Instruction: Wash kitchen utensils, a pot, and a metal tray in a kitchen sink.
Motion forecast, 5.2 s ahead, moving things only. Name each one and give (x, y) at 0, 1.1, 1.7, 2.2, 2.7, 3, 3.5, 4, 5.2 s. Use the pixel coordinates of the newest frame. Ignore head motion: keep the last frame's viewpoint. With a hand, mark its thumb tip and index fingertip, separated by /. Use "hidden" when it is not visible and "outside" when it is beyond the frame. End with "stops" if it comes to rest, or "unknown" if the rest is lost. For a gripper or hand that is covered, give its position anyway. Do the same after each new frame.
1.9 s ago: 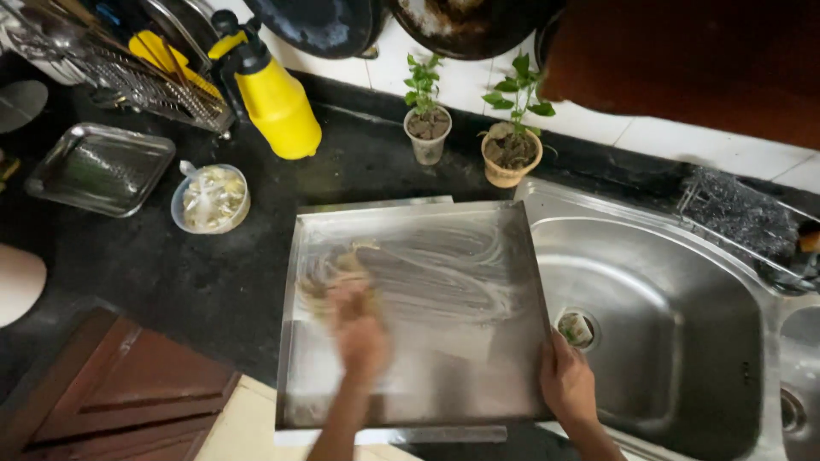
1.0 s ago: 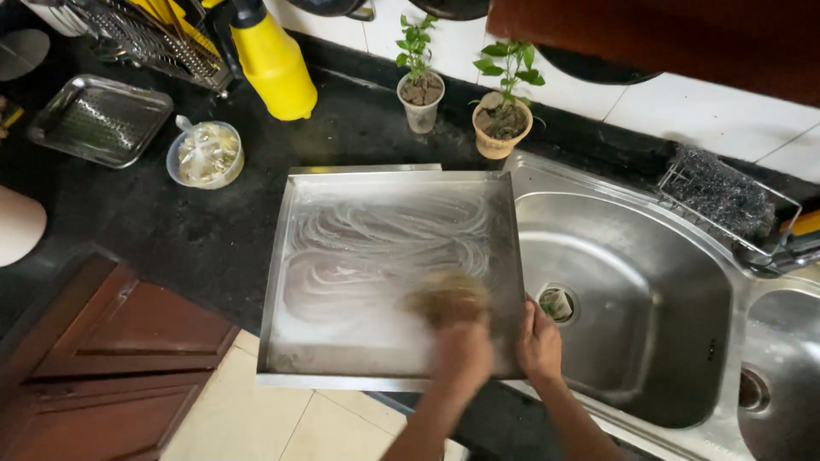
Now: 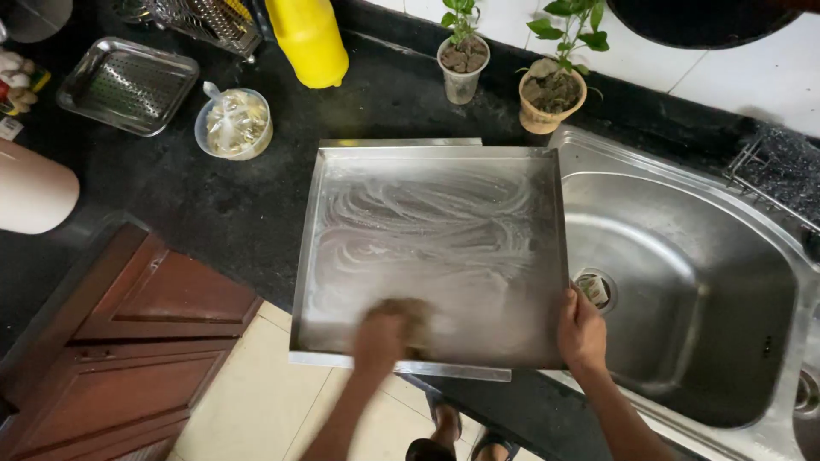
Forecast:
rectangular steel tray: (433, 256) (441, 271) (429, 273) (426, 276) (425, 274) (425, 272) (420, 271) (421, 271) (434, 273)
brownish scrubbing cloth: (401, 325) (350, 167) (360, 167) (349, 175) (515, 187) (370, 172) (535, 199) (482, 183) (341, 152)
left hand: (403, 326)/(404, 327) (372, 180)/(360, 164) (365, 175)/(353, 172) (355, 177)/(337, 160) (516, 190)/(514, 179) (376, 176)/(371, 169) (556, 213)/(551, 212) (490, 176)/(488, 182) (340, 172)/(335, 141)
right hand: (570, 297)/(569, 286) (566, 297)/(583, 278) (562, 286)/(570, 264) stops

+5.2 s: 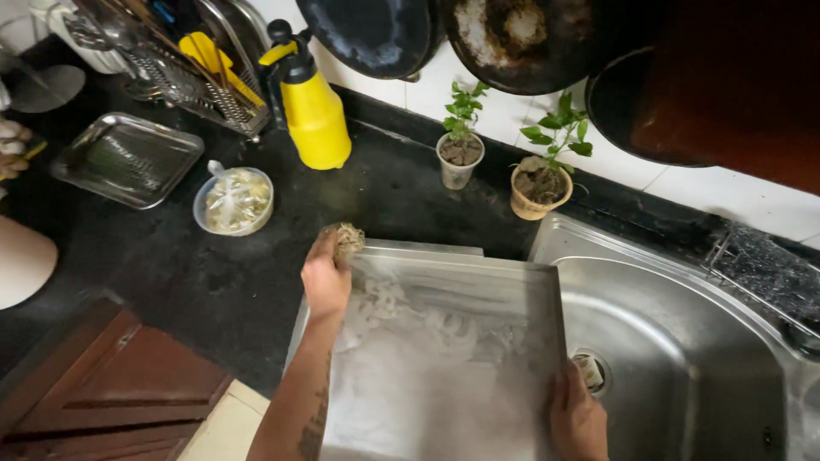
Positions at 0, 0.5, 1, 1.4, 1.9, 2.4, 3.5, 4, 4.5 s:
brownish scrubbing cloth: (342, 242) (505, 263) (342, 309) (384, 297) (408, 250) (409, 296) (324, 296) (342, 269) (305, 454)
left hand: (340, 262)/(337, 232) (504, 279)/(514, 256) (364, 338)/(357, 303) (379, 314)/(380, 281) (420, 259)/(421, 237) (417, 313)/(418, 303) (323, 311)/(326, 288) (341, 275)/(341, 266) (302, 451)/(307, 430)

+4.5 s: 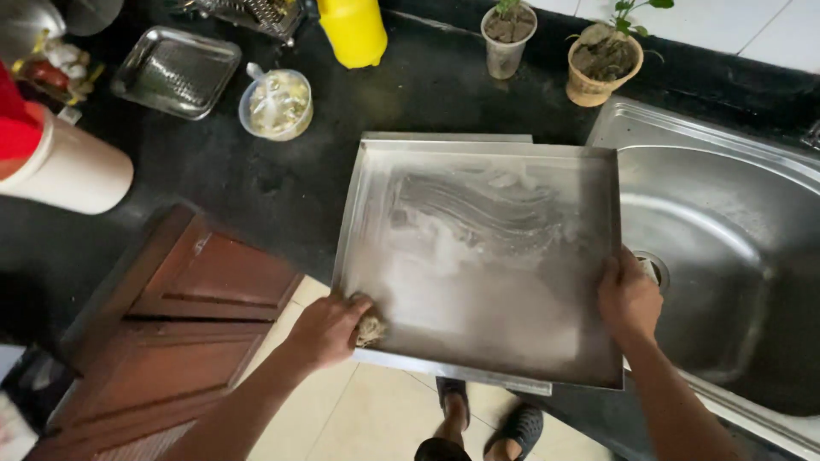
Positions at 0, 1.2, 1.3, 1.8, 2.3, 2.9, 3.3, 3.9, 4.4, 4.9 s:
rectangular steel tray: (482, 256) (481, 251) (483, 248) (480, 249) (483, 244) (483, 247) (477, 244) (476, 257) (463, 259) (454, 259)
brownish scrubbing cloth: (363, 323) (459, 346) (521, 350) (373, 329) (401, 332) (367, 321) (523, 345) (482, 334) (560, 168) (599, 156)
left hand: (360, 321)/(363, 304) (474, 387)/(482, 364) (535, 394)/(539, 373) (348, 359)/(360, 340) (382, 360)/(396, 349) (356, 351)/(375, 340) (538, 384)/(561, 359) (489, 354)/(498, 340) (551, 175)/(550, 166) (599, 162)/(599, 150)
right hand: (614, 268)/(619, 247) (620, 294)/(624, 292) (620, 291)/(625, 291) (622, 287)/(623, 289) (620, 285)/(620, 289) (624, 286)/(624, 285) (615, 283)/(620, 280) (625, 309)/(619, 292) (622, 313)/(620, 300) (614, 319)/(622, 312)

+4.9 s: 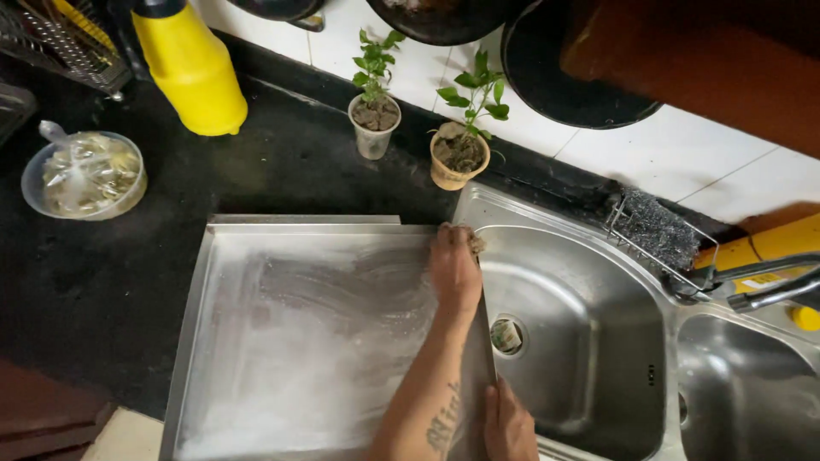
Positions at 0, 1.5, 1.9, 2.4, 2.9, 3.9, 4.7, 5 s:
brownish scrubbing cloth: (464, 242) (464, 242) (381, 238) (466, 240) (389, 237) (466, 238) (464, 250) (485, 388)
left hand: (464, 247)/(463, 236) (468, 257)/(470, 244) (373, 235)/(365, 233) (466, 257)/(469, 238) (406, 239)/(397, 233) (467, 241)/(464, 227) (468, 257)/(463, 243) (478, 390)/(485, 382)
right hand: (491, 394)/(496, 384) (491, 397)/(493, 380) (490, 396)/(491, 381) (489, 397)/(493, 381) (488, 397)/(489, 375) (488, 394)/(495, 383) (491, 394)/(492, 371) (505, 382)/(486, 397)

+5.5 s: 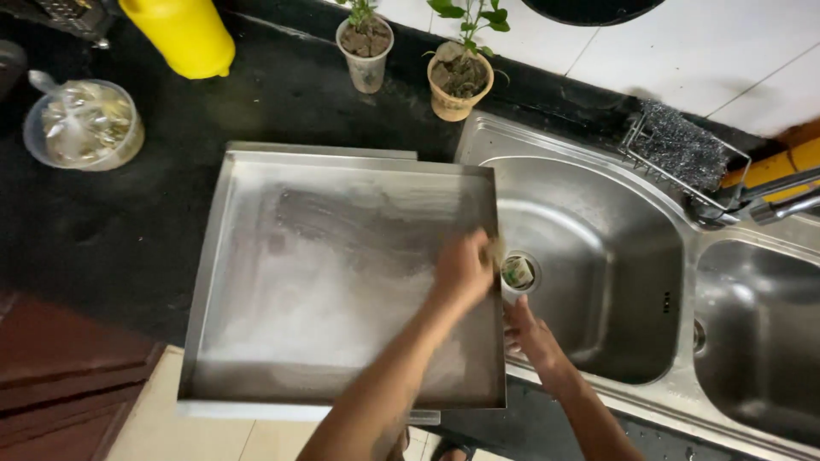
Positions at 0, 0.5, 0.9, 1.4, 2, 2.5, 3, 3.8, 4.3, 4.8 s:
rectangular steel tray: (351, 277) (351, 285) (357, 291) (356, 290) (357, 294) (362, 285) (362, 284) (368, 283) (365, 293) (366, 292)
brownish scrubbing cloth: (484, 254) (503, 374) (366, 399) (497, 325) (509, 368) (355, 393) (512, 376) (398, 317) (351, 332) (265, 291)
left hand: (485, 257)/(483, 250) (501, 392)/(512, 385) (366, 418)/(373, 419) (503, 327)/(513, 305) (500, 376)/(507, 372) (372, 407)/(374, 406) (520, 375)/(515, 371) (432, 361)/(431, 358) (391, 336)/(382, 302) (310, 279)/(300, 256)
right hand: (524, 299)/(494, 313) (500, 273)/(496, 267) (503, 279)/(494, 264) (550, 270)/(506, 273) (495, 266)/(497, 267) (501, 268)/(499, 262) (496, 257)/(492, 251) (498, 266)/(495, 262) stops

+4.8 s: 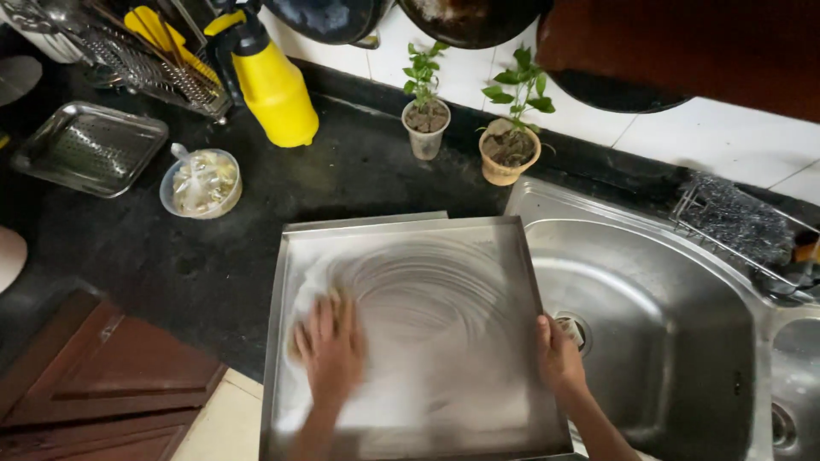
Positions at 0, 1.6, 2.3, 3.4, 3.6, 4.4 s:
rectangular steel tray: (410, 336) (408, 337) (410, 306) stops
brownish scrubbing cloth: (322, 325) (336, 339) (386, 362) (705, 322) (720, 332) (702, 316)
left hand: (361, 318)/(354, 297) (373, 353)/(363, 314) (419, 387)/(420, 365) (725, 312)/(700, 291) (751, 296)/(715, 295) (713, 298)/(710, 295)
right hand: (542, 323)/(540, 316) (544, 325)/(542, 319) (742, 349)/(722, 348) (791, 307)/(782, 305) (770, 329)/(728, 316) (698, 327)/(698, 314)

